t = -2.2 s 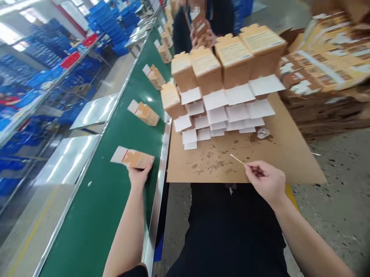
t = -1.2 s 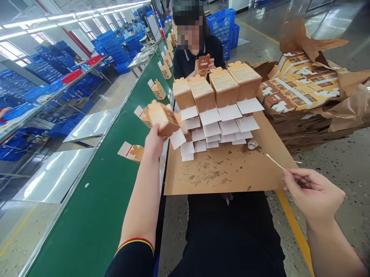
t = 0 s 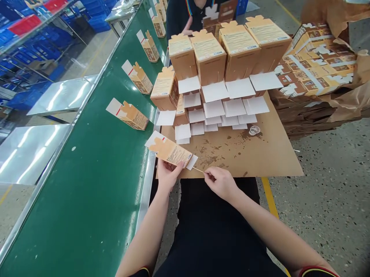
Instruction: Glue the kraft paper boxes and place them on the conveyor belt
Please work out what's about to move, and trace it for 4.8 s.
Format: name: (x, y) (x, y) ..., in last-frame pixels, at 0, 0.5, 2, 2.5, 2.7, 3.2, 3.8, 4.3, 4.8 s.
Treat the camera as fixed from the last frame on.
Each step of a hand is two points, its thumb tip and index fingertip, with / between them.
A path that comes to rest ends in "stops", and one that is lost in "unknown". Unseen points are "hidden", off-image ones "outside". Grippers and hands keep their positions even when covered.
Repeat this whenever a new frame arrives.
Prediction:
cotton glue swab: (199, 171) (209, 159) (253, 152) (255, 155) (256, 154) (263, 135) (262, 133) (204, 172) (219, 159)
kraft paper box: (172, 152) (176, 154) (96, 137) stops
kraft paper box: (165, 91) (165, 91) (165, 91) (166, 88) (156, 90) (172, 160) (171, 156) (176, 152) (185, 154)
left hand: (184, 161)/(171, 153) (189, 164)/(173, 154) (129, 126)/(128, 124) (159, 88)/(162, 94) (154, 97)/(156, 98) (175, 170)/(168, 156) (181, 163)/(170, 149) (184, 160)/(171, 150) (194, 165)/(175, 155)
right hand: (207, 174)/(206, 181) (214, 163)/(213, 169) (260, 158)/(259, 161) (261, 160)/(258, 163) (263, 160)/(261, 163) (269, 142)/(269, 144) (261, 138)/(261, 142) (211, 174)/(212, 181) (226, 164)/(225, 169)

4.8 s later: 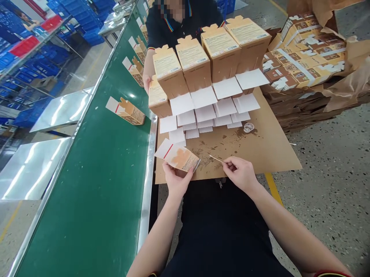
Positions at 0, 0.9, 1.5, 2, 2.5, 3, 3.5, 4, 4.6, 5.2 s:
cotton glue swab: (217, 159) (226, 156) (228, 156) (249, 153) (259, 148) (254, 130) (211, 171) (218, 164) (226, 166) (235, 160)
kraft paper box: (180, 158) (116, 169) (119, 159) (123, 95) stops
kraft paper box: (159, 99) (159, 99) (159, 99) (159, 99) (166, 126) (175, 158) (175, 159) (185, 159) (186, 166) (109, 113)
left hand: (193, 167)/(173, 159) (133, 168)/(112, 171) (136, 166)/(114, 167) (142, 96)/(147, 102) unknown
right hand: (224, 163)/(223, 168) (231, 160)/(232, 163) (236, 161)/(236, 165) (256, 158)/(255, 162) (266, 152)/(266, 157) (257, 130)/(259, 135) (221, 174)/(220, 179) (225, 169)/(224, 175) (235, 171)/(233, 176) (242, 164)/(242, 167)

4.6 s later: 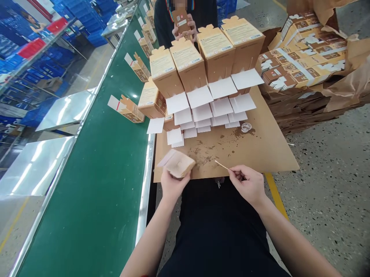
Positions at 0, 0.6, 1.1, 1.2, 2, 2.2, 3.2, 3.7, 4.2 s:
cotton glue swab: (223, 165) (232, 159) (236, 158) (241, 158) (197, 173) (202, 166) (220, 159) (236, 154) (235, 152)
kraft paper box: (178, 164) (102, 112) stops
kraft paper box: (152, 99) (152, 99) (150, 99) (149, 99) (162, 156) (164, 156) (106, 168) (128, 104) (128, 104)
kraft paper box: hidden hidden hidden hidden (157, 97) (157, 97) (157, 97) (157, 97) (161, 104)
left hand: (187, 171)/(174, 164) (130, 174)/(108, 177) unknown
right hand: (232, 170)/(230, 176) (239, 163)/(240, 167) (243, 163)/(243, 167) (248, 163)/(248, 167) (205, 175)/(205, 182) (207, 170)/(208, 177) (225, 162)/(227, 168) (240, 158)/(241, 163) (239, 156)/(241, 161)

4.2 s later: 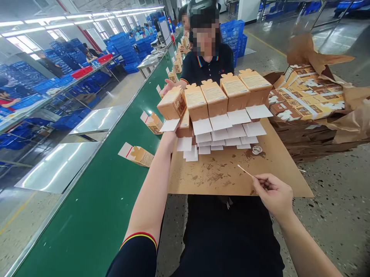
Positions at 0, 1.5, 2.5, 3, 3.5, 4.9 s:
cotton glue swab: (246, 172) (266, 156) (225, 193) (249, 184) (256, 181) (263, 151)
kraft paper box: (184, 123) (197, 176) (204, 167) (213, 175) (128, 169) (156, 118)
kraft paper box: (172, 104) (172, 104) (172, 104) (172, 104) (172, 104) (166, 173)
left hand: (181, 119)/(179, 116) (212, 194)/(197, 174) (215, 180)/(198, 168) (219, 188)/(205, 177) (145, 175)/(114, 170) (169, 183)/(165, 172)
right hand: (251, 176)/(252, 182) (270, 162)/(273, 166) (232, 197)/(233, 204) (254, 189)/(254, 195) (261, 186)/(262, 191) (269, 155)/(268, 158)

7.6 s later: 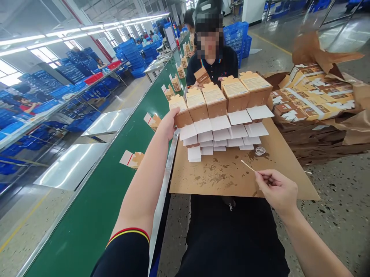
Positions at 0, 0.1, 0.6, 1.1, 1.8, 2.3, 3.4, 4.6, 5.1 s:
cotton glue swab: (249, 166) (251, 167) (222, 185) (205, 191) (226, 179) (228, 178) (237, 175) (252, 171) (266, 152)
kraft paper box: (180, 112) (179, 112) (173, 171) (176, 170) (187, 180) (186, 179) (142, 167) (170, 123) (170, 123)
kraft paper box: (187, 122) (187, 122) (187, 122) (187, 122) (187, 122) (187, 122) (187, 122) (179, 119) (185, 167)
left hand: (179, 105)/(178, 108) (177, 109)/(176, 109) (179, 176)/(173, 167) (183, 175)/(175, 169) (199, 189)/(181, 181) (196, 187)/(179, 179) (153, 170)/(137, 172) (173, 118)/(172, 119) (189, 177)/(180, 163)
right hand: (255, 172)/(255, 176) (257, 173)/(256, 177) (230, 190)/(230, 196) (213, 193)/(215, 202) (232, 184)/(232, 189) (233, 183)/(234, 189) (241, 179)/(243, 184) (259, 176)/(259, 181) (272, 157)/(271, 160)

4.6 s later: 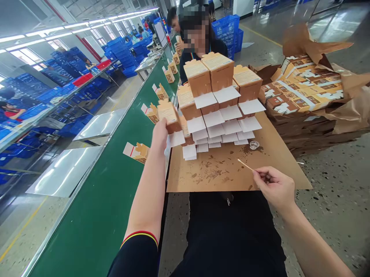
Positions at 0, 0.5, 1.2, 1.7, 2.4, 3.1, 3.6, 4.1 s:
cotton glue swab: (246, 165) (260, 146) (207, 189) (223, 179) (232, 177) (253, 169) (264, 166) (260, 147)
kraft paper box: (169, 117) (179, 167) (185, 164) (191, 172) (144, 170) (141, 157) stops
kraft paper box: (186, 132) (186, 132) (186, 132) (186, 132) (186, 132) (186, 132) (168, 138) (188, 162)
left hand: (165, 117)/(165, 118) (185, 176)/(175, 162) (194, 177)/(185, 167) (201, 185)/(187, 172) (161, 173)/(140, 169) (162, 138)/(162, 137) (170, 141)/(170, 137) (196, 173)/(185, 159)
right hand: (253, 170)/(254, 175) (266, 150)/(265, 153) (215, 192)/(216, 199) (230, 184)/(229, 190) (239, 182)/(240, 189) (259, 175)/(260, 178) (271, 172)/(270, 174) (264, 152)/(262, 154)

